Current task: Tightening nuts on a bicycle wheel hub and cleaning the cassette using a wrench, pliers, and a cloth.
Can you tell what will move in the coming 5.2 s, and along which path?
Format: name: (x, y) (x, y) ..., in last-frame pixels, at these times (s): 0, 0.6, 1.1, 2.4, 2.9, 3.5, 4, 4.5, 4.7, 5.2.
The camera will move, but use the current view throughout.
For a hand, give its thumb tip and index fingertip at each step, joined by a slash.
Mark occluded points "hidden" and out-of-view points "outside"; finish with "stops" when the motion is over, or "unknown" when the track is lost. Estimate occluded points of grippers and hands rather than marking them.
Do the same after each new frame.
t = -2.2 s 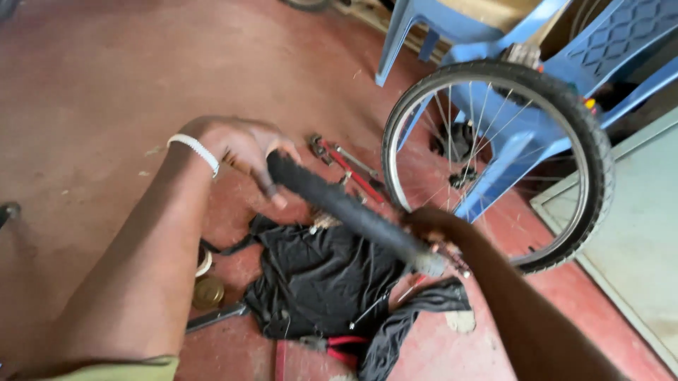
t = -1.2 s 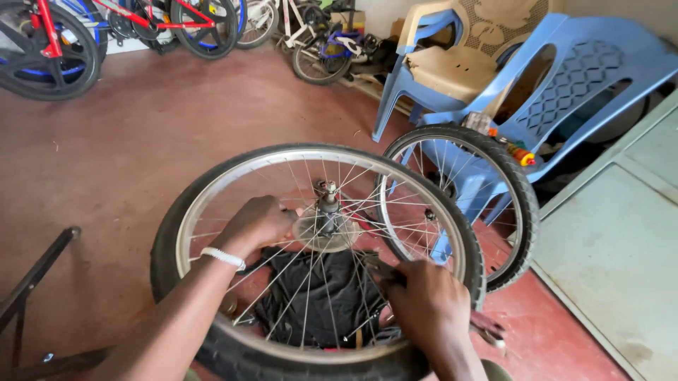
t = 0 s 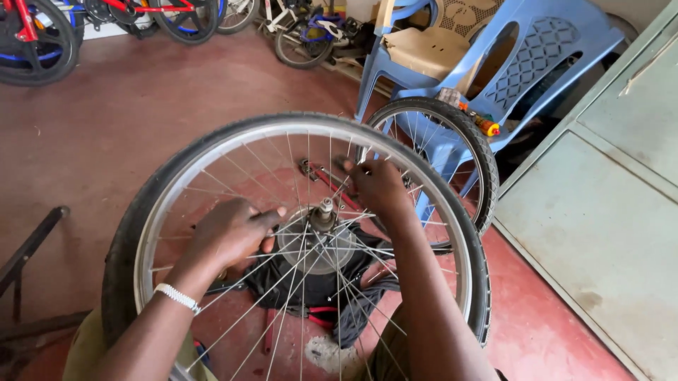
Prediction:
bicycle wheel with hub disc: (307, 249) (299, 260) (296, 267) (311, 258) (296, 244) (293, 255) (297, 254) (283, 265) stops
red-handled cone wrench: (347, 169) (338, 178) (333, 173) (344, 172) (347, 165) (329, 147) (345, 132) (302, 148) (284, 147) (276, 173)
steel combination wrench: hidden hidden hidden hidden (347, 192) (333, 132) (366, 97) (324, 116) (309, 126) (285, 163)
left hand: (280, 219)/(268, 254) (274, 225)/(266, 258) (432, 239)/(415, 240) (470, 181)/(470, 182) (318, 199)/(324, 189) (317, 230)/(319, 204) (316, 225)/(318, 198) (328, 194)/(320, 178) (302, 161)/(297, 172) (290, 200)/(298, 191)
right hand: (347, 170)/(349, 185) (346, 171)/(355, 187) (357, 186)/(345, 180) (352, 172)/(356, 187) (350, 169)/(356, 172) (331, 148)/(338, 150) (361, 114)/(362, 115) (315, 127)/(309, 132) (300, 146)/(306, 155) (308, 200)/(313, 196)

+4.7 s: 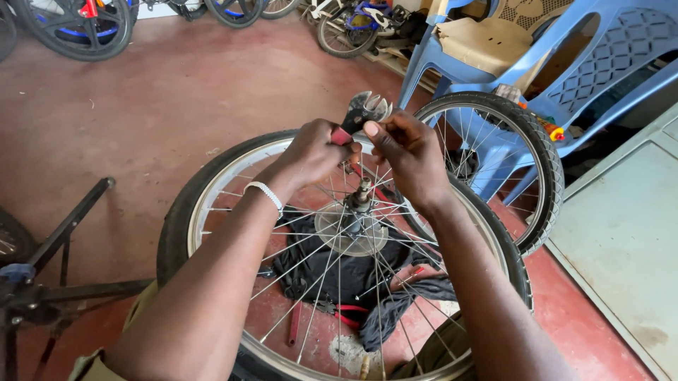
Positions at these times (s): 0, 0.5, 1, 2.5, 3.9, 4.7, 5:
red-handled cone wrench: (344, 131) (336, 157) (333, 160) (337, 149) (336, 154) stops
steel combination wrench: (375, 110) (346, 147) (342, 155) (351, 145) (351, 157) (344, 154) (346, 153)
left hand: (361, 147)/(355, 158) (348, 185)/(356, 176) (348, 187)/(347, 175) (342, 171)/(342, 161) (331, 176)/(338, 178) (327, 174)/(332, 174) (326, 169)/(331, 172)
right hand: (369, 129)/(371, 140) (367, 187)/(372, 182) (362, 187)/(366, 180) (362, 200)/(355, 184) (368, 194)/(364, 179) (365, 198)/(357, 170) (367, 201)/(353, 178)

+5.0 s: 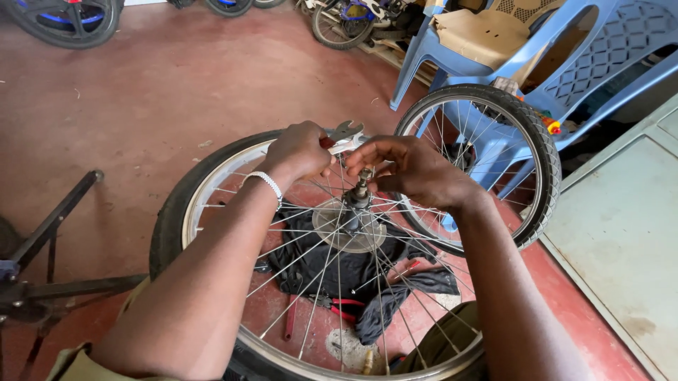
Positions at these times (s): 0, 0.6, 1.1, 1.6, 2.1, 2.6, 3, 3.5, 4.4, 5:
red-handled cone wrench: (328, 141) (330, 142) (329, 141) (326, 141) (330, 147) (329, 153) (320, 169) (322, 184) (336, 191) (338, 185)
steel combination wrench: (343, 142) (345, 142) (344, 144) (340, 139) (351, 155) (399, 153) (396, 163) (396, 163) (416, 181) (435, 215)
small axle nut: (366, 175) hidden hidden (400, 158) hidden hidden hidden hidden hidden hidden
left hand: (322, 158)/(327, 161) (324, 159)/(329, 161) (323, 159)/(328, 159) (322, 156)/(325, 163) (353, 142)/(353, 144) (358, 146)/(355, 147) (310, 177)/(314, 164) (312, 195)/(316, 179) (340, 204)/(337, 186) (345, 199)/(333, 180)
right hand: (365, 191)/(351, 166) (362, 175)/(362, 157) (362, 177)/(362, 167) (391, 133)/(377, 127) (377, 120)/(373, 148) (426, 117)/(411, 138) (377, 166)/(382, 176) (372, 180)/(370, 172) (399, 133)/(392, 158) (482, 224)/(473, 223)

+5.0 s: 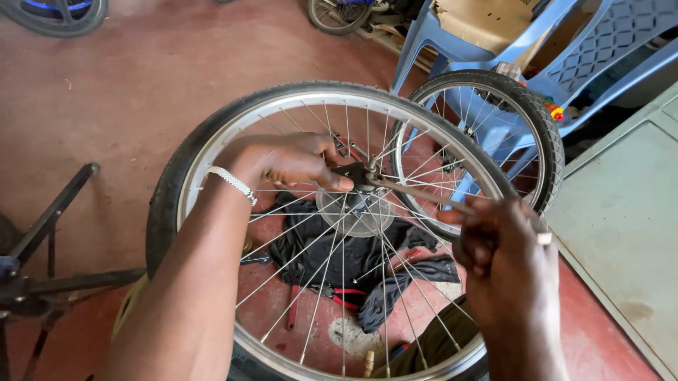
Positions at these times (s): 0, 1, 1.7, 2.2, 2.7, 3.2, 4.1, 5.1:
bicycle wheel with hub disc: (344, 224) (349, 227) (348, 229) (348, 231) (349, 231) (348, 233) (348, 232) (361, 241)
red-handled cone wrench: (339, 173) (318, 180) (321, 180) (322, 180) (324, 182) (324, 182) (338, 177) (329, 186)
steel combination wrench: (440, 201) (360, 209) (357, 211) (338, 202) (336, 207) (334, 208) (344, 206) (351, 211)
left hand: (346, 186)/(334, 168) (342, 190)/(324, 191) (351, 189)/(322, 194) (333, 187)/(317, 199) (334, 195)/(322, 193) (337, 192)/(320, 191) (327, 200)/(332, 176) (301, 189)/(302, 197)
right hand: (489, 210)/(480, 209) (365, 229)/(355, 223) (356, 228)/(342, 230) (326, 205)/(311, 213) (320, 213)/(310, 215) (317, 213)/(311, 216) (340, 207)/(322, 200) (364, 207)/(344, 217)

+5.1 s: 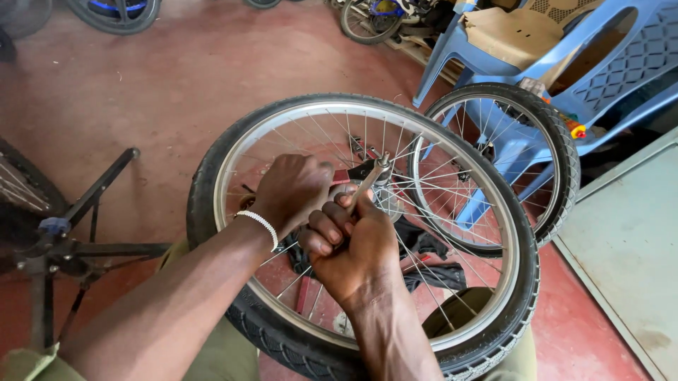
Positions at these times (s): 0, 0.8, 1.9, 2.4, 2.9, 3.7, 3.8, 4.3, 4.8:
bicycle wheel with hub disc: (366, 228) (374, 221) (382, 216) (374, 207) (368, 211) (371, 215) (368, 221) (369, 216) (360, 221)
steel combination wrench: (357, 195) (368, 186) (419, 189) (425, 130) (308, 149) (324, 147) (324, 144) (365, 121) (355, 133)
left hand: (315, 177)/(315, 184) (346, 181)/(320, 177) (355, 180)/(317, 183) (365, 180)/(331, 182) (350, 183)/(319, 186) (346, 186)/(325, 179) (344, 187)/(328, 177) (348, 185)/(343, 167) (328, 173)/(356, 89)
right hand: (369, 194)/(350, 198) (374, 182)/(366, 206) (449, 207)/(431, 216) (460, 101)/(459, 100) (318, 133)/(320, 149) (366, 163)/(367, 158) (361, 163)/(363, 160) (370, 145)/(374, 150) (378, 133)/(375, 138)

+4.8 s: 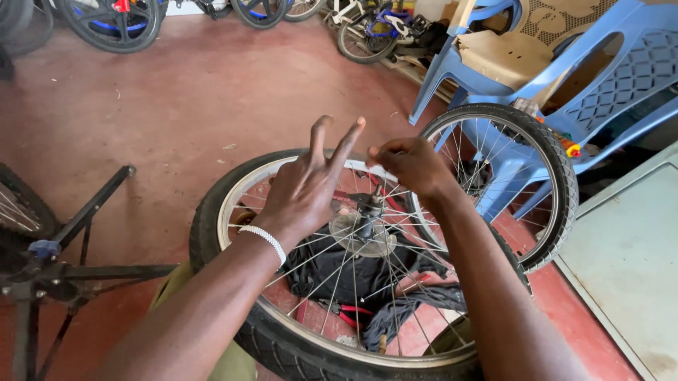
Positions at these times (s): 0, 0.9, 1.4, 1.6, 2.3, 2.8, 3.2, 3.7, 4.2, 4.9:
red-handled cone wrench: (343, 198) (342, 202) (342, 199) (343, 197) (342, 193) (340, 203) (337, 192) (344, 178) (336, 156) (339, 118)
steel combination wrench: (355, 159) (343, 172) (327, 158) (333, 160) (348, 156) (336, 158) (327, 147) (340, 124) (316, 102) (336, 175)
left hand: (328, 199)/(356, 118) (330, 188)/(314, 192) (322, 184)/(313, 193) (327, 184)/(319, 198) (336, 172)/(326, 176) (331, 178)/(318, 188) (328, 161)/(309, 184) (331, 142)/(317, 154) (309, 117)/(294, 128) (326, 77)/(351, 116)
right hand: (377, 160)/(375, 164) (377, 190)/(383, 187) (382, 201)/(378, 191) (381, 196)/(376, 185) (381, 194)/(379, 187) (418, 145)/(421, 132) (434, 161)/(429, 161) (427, 167)/(425, 166) (418, 169)/(418, 168) (380, 204)/(380, 194)

